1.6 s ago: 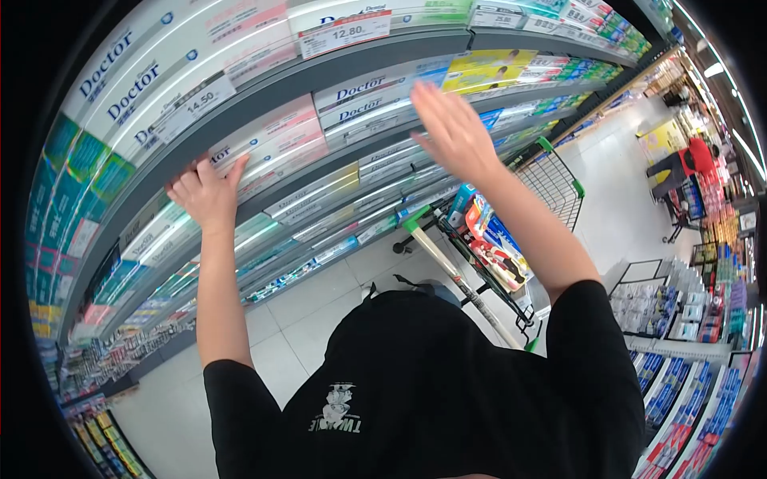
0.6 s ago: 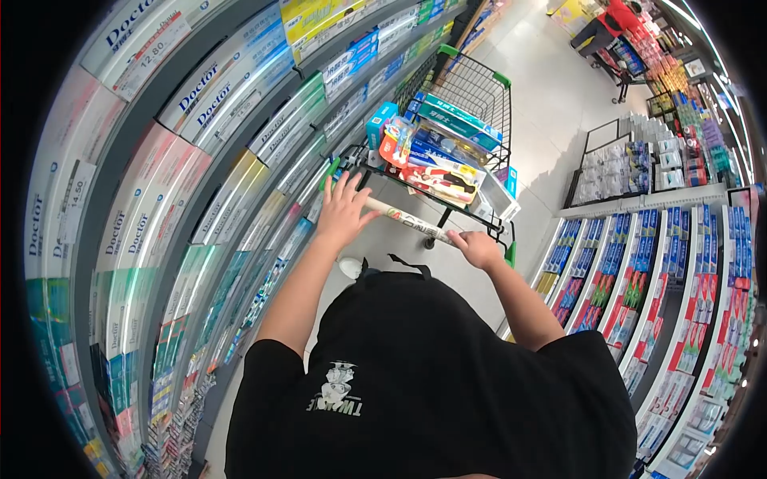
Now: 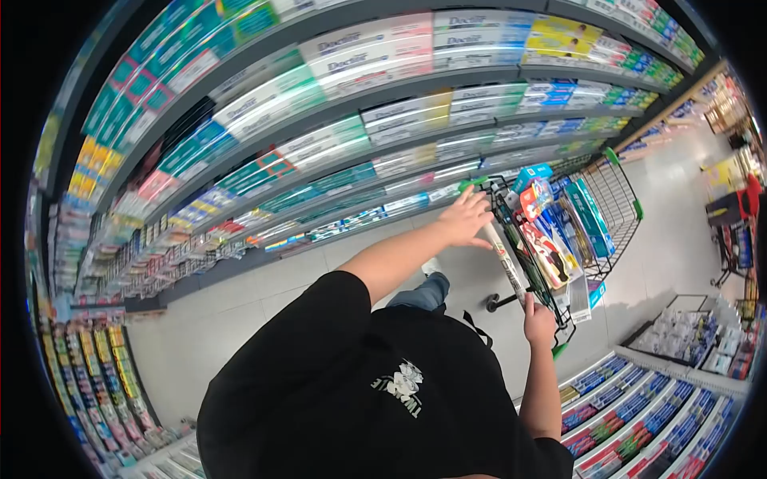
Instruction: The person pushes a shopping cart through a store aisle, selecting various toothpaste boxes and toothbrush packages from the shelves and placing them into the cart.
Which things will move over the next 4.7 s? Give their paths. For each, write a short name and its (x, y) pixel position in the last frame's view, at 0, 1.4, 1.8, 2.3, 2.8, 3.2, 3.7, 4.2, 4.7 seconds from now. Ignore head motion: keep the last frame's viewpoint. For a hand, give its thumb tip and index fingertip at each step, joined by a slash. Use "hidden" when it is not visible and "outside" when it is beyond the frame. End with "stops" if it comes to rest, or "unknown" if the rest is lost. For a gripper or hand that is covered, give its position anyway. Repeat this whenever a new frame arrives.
shopping cart: (558, 237) (487, 268) (458, 259) (402, 254) (336, 237) (336, 237) (400, 263) (428, 268) (436, 274)
teal toothpaste box: (590, 217) (590, 217) (590, 217) (491, 268) (286, 249) (169, 162) (175, 148) (182, 140) (195, 132)
left hand: (490, 249)/(488, 216) (398, 285)/(375, 270) (373, 284)/(353, 272) (344, 267)/(344, 259) (265, 256)/(264, 217) (163, 193)/(147, 181) (161, 171)/(149, 162) (162, 154)/(157, 154) (169, 147)/(160, 145)
right hand: (528, 295)/(528, 314) (424, 352)/(434, 371) (418, 349)/(434, 345) (498, 308)/(513, 299) (318, 274)/(319, 251) (318, 275)/(313, 234) (342, 295)/(342, 270) (349, 304)/(354, 283) (351, 305)/(358, 291)

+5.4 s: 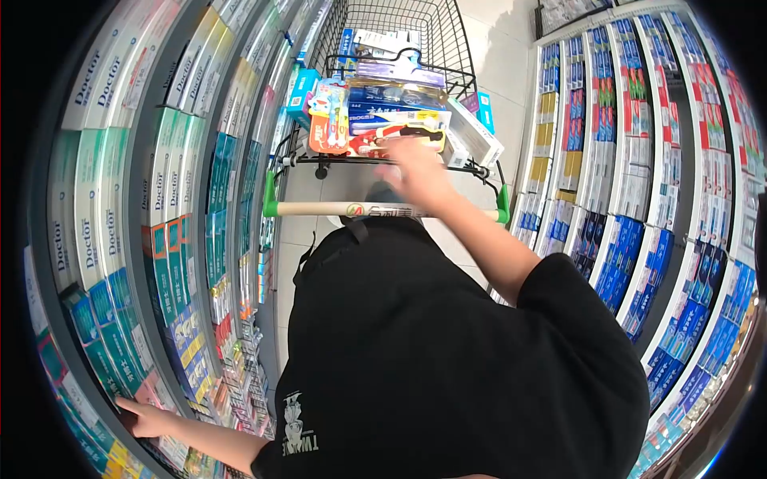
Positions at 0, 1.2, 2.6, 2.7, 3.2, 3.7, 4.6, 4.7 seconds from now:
white and green Doctor toothpaste box: (473, 132) (363, 169) (136, 210) (109, 198) (80, 211) (75, 235) stops
left hand: (117, 394)/(118, 403) (267, 241)/(277, 197) (140, 294)/(111, 293) (119, 328)/(88, 365) (111, 359)/(95, 371) (112, 367)/(98, 380) (105, 355)/(91, 367) (105, 355)/(91, 368)
right hand: (379, 173)/(386, 151) (359, 126)/(341, 116) (115, 222)/(72, 246) (92, 199)/(57, 225) (79, 187)/(47, 216) (76, 207)/(46, 222) (62, 203)/(59, 196) (60, 207)/(56, 200)

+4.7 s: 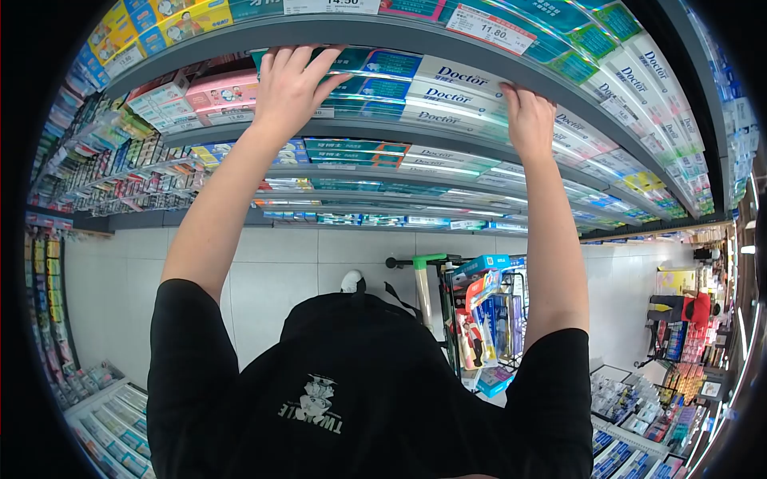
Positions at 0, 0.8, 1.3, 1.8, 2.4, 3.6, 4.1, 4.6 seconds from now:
shopping cart: (497, 314) (497, 314) (494, 316) (494, 324) (465, 337) (407, 327) (377, 328) (340, 335)
teal toothpaste box: (345, 59) (346, 61) (332, 50) stops
white and green Doctor toothpaste box: (467, 78) (472, 79) (491, 97) (491, 97) (491, 97) hidden hidden hidden
left hand: (344, 72)/(344, 44) (365, 89)/(351, 40) (444, 287)/(451, 276) (435, 305)/(416, 290) (389, 330)/(371, 313) (277, 333)/(280, 302) (248, 318)/(256, 292) (216, 320)/(222, 292)
right hand: (502, 87)/(506, 79) (505, 113)/(515, 91) (454, 372)/(452, 379) (447, 378)/(435, 387) (408, 397)/(398, 401) (333, 396)/(330, 402) (297, 387)/(294, 394) (259, 386)/(259, 393)

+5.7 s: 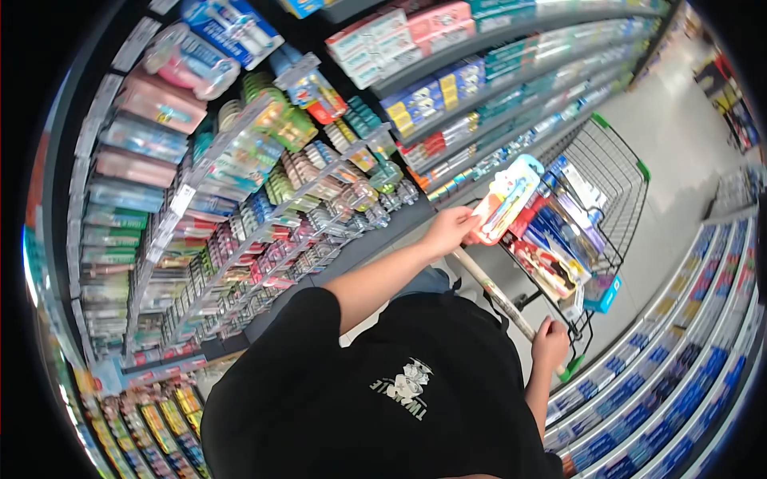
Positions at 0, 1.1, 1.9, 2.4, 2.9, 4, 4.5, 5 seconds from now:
shopping cart: (563, 225) (562, 223) (563, 231) (565, 233) (565, 224) (553, 225) (542, 236) (515, 246)
orange and blue children's toothbrush pack: (507, 199) (321, 118) (321, 102) stops
red and yellow toothbrush pack with a printed figure: (545, 268) (545, 268) (545, 268) (541, 259) (587, 255) (297, 242) (189, 274) (153, 278)
left hand: (477, 217)/(480, 222) (325, 151)/(332, 150) (361, 165)/(364, 169) (483, 275)/(483, 262) (482, 275)/(483, 263) (294, 250)/(302, 247) (199, 278)/(204, 274) (164, 277)/(169, 273)
right hand: (549, 318)/(547, 332) (547, 313)/(547, 328) (545, 316)/(545, 325) (552, 281)/(569, 263) (592, 279)/(594, 282) (478, 279)/(494, 289) (455, 293)/(473, 303) (423, 304)/(442, 316)

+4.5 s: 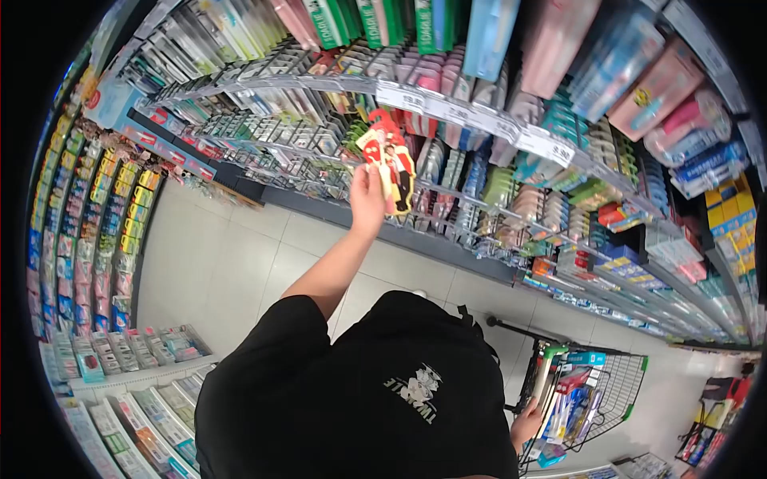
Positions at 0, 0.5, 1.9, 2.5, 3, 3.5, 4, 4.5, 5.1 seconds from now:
shopping cart: (581, 401) (569, 395) (533, 398) stops
red and yellow toothbrush pack with a printed figure: (388, 163) (336, 103) (351, 95) stops
blue and white toothbrush pack with yellow label: hidden hidden (517, 402) (535, 419) (514, 407) (519, 416) (514, 419) (532, 463) (489, 388)
left hand: (372, 166)/(380, 169) (319, 104)/(328, 108) (478, 357)/(486, 350) (496, 368)/(509, 360) (490, 358)/(489, 346) (519, 357)/(523, 345) (514, 352)/(517, 341) (521, 352)/(532, 344) (512, 364)/(515, 364)
right hand: (534, 399)/(529, 409) (516, 390)/(511, 404) (504, 416)/(518, 421) (519, 441)/(524, 445) (505, 422)/(513, 427) (505, 433)/(511, 440) (500, 435)/(502, 443) (511, 474)/(511, 474) (495, 418)/(515, 418)

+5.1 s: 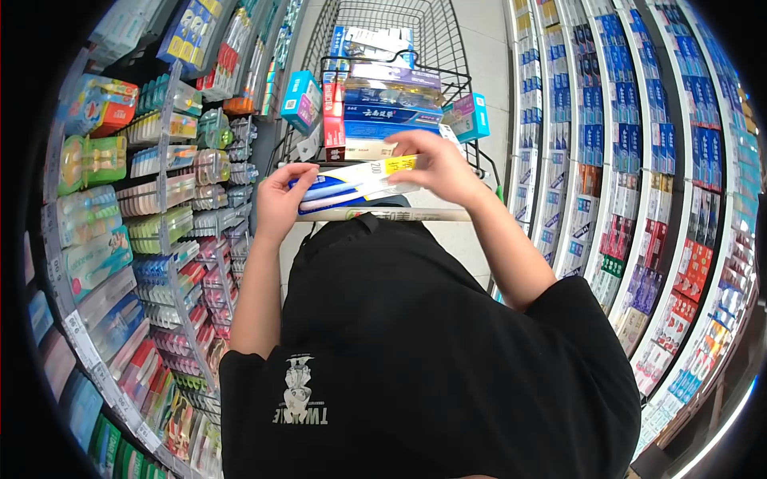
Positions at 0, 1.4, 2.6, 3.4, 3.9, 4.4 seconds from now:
shopping cart: (383, 102) (370, 94) (397, 117) (387, 143) (378, 197) (349, 239)
blue and white toothbrush pack with yellow label: (357, 183) (416, 190) (464, 243) (423, 257) (426, 303) (402, 326)
slim brown toothbrush pack: hidden hidden (441, 197) (382, 256) (380, 311) (290, 410)
left hand: (311, 172)/(313, 163) (313, 181)/(311, 176) (348, 206)/(362, 207) (373, 261)/(368, 240) (382, 314)/(375, 304) (262, 409)/(255, 404)
right hand: (394, 177)/(391, 144) (384, 208)/(386, 195) (431, 251)/(428, 235) (416, 292)/(405, 250) (416, 332)/(399, 294) (394, 342)/(376, 319)

